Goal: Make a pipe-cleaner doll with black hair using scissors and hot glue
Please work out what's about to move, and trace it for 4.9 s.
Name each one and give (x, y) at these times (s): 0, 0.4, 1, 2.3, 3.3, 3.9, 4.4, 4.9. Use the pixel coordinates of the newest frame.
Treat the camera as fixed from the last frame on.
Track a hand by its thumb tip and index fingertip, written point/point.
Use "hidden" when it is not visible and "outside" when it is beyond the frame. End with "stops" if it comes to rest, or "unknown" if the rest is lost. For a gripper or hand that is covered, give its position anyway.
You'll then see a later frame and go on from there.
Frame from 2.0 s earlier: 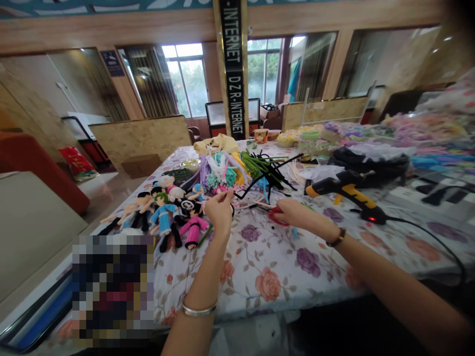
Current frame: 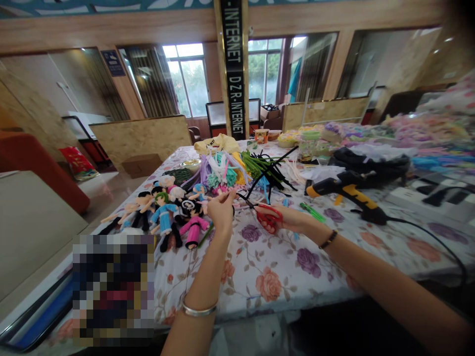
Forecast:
long black pipe cleaner: (265, 173) (271, 179) (272, 184) (264, 185) (263, 186) (263, 191) (264, 194) (265, 190)
left hand: (234, 189)/(234, 191) (234, 189)/(235, 192) (235, 190)/(236, 192) (240, 195)/(242, 198) stops
right hand: (253, 211)/(263, 219) (253, 211)/(262, 219) (254, 213)/(262, 224) (264, 223)/(264, 227) unknown

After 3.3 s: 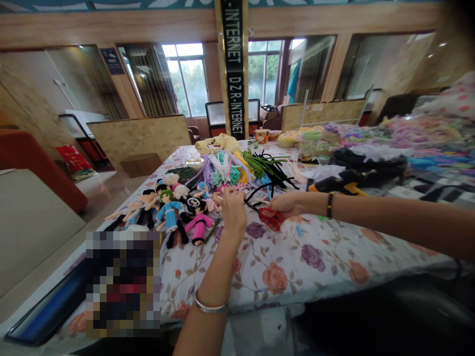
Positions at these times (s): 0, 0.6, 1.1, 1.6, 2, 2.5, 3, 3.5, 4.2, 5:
red-handled scissors: hidden (268, 216) (268, 215) (269, 207) (275, 214) (284, 209) stops
green lighter: (317, 207) (317, 207) (317, 207) (317, 207) (317, 207) (317, 207) (317, 207) (316, 209) (283, 192) (270, 214)
left hand: (242, 195)/(249, 198) (241, 195)/(248, 198) (242, 195)/(248, 198) (244, 195)/(247, 195) (251, 195)/(253, 196) (260, 199)/(260, 195) (259, 190)/(258, 194) (256, 192)/(256, 191) (255, 190)/(254, 186) (254, 187)/(249, 181)

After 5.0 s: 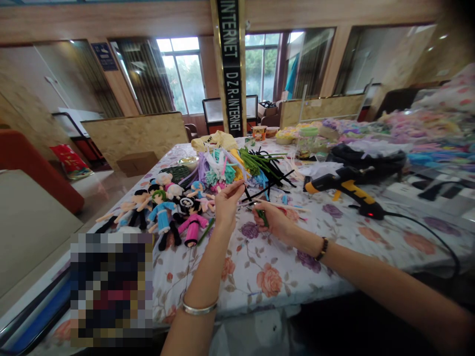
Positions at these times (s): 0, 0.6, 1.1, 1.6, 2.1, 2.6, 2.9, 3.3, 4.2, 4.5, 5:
green lighter: (262, 216) (262, 214) (263, 214) (263, 215) (263, 214) (263, 214) (263, 213) (266, 212) (264, 215) (264, 214) (268, 193)
right hand: (254, 207)/(259, 215) (256, 209)/(261, 215) (256, 209)/(261, 215) (256, 209)/(261, 215) (256, 209)/(259, 214) (255, 209)/(259, 214) (255, 203)/(258, 214) (256, 199)/(260, 212) (256, 209)/(262, 215) (256, 207)/(261, 215) (265, 195)/(269, 197)

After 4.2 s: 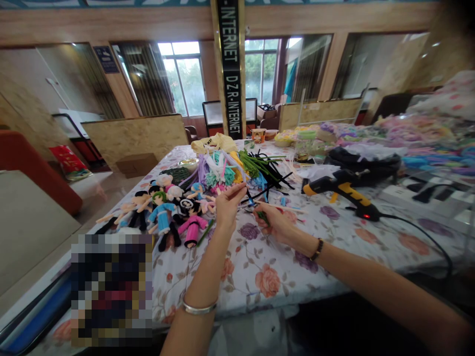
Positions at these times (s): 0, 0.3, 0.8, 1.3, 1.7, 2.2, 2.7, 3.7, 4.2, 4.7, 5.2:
red-handled scissors: (277, 210) (277, 210) (277, 210) (277, 210) (269, 215) (264, 208) (262, 216) (263, 215) (263, 215) (263, 213) (264, 203)
green lighter: (263, 217) (263, 215) (267, 195) (292, 199) (310, 201) stops
left hand: (249, 189)/(244, 183) (249, 189)/(244, 183) (246, 188)/(242, 183) (241, 188)/(238, 183) (241, 188)/(237, 183) (239, 186)/(236, 182) (235, 186)/(231, 181) (241, 187)/(237, 182) (242, 187)/(238, 182) (241, 186)/(235, 181) (242, 187)/(234, 181)
right hand: (255, 210)/(261, 216) (255, 209)/(260, 216) (264, 197)/(268, 199) (297, 200)/(298, 199) (269, 220)/(270, 217) (261, 212)/(261, 209) (254, 219)/(265, 216) (253, 218)/(264, 214) (253, 219)/(264, 214) (253, 218)/(264, 213) (257, 204)/(259, 209)

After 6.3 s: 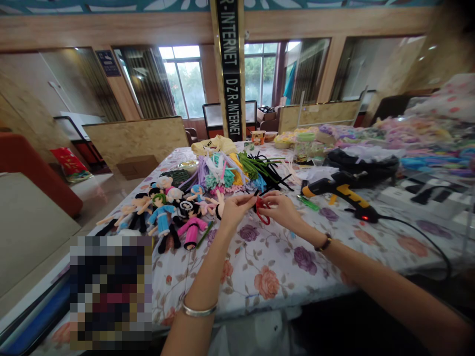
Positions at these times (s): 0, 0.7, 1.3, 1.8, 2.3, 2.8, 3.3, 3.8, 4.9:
red-handled scissors: (261, 209) (247, 212) (252, 215) (263, 210) (266, 214) stops
left hand: (260, 198)/(257, 195) (253, 193)/(251, 194) (253, 193)/(251, 192) (240, 186)/(235, 185) stops
right hand: (257, 209)/(258, 207) (263, 192)/(263, 204) (254, 218)/(248, 215) (252, 210)/(257, 212) (252, 211)/(261, 214) stops

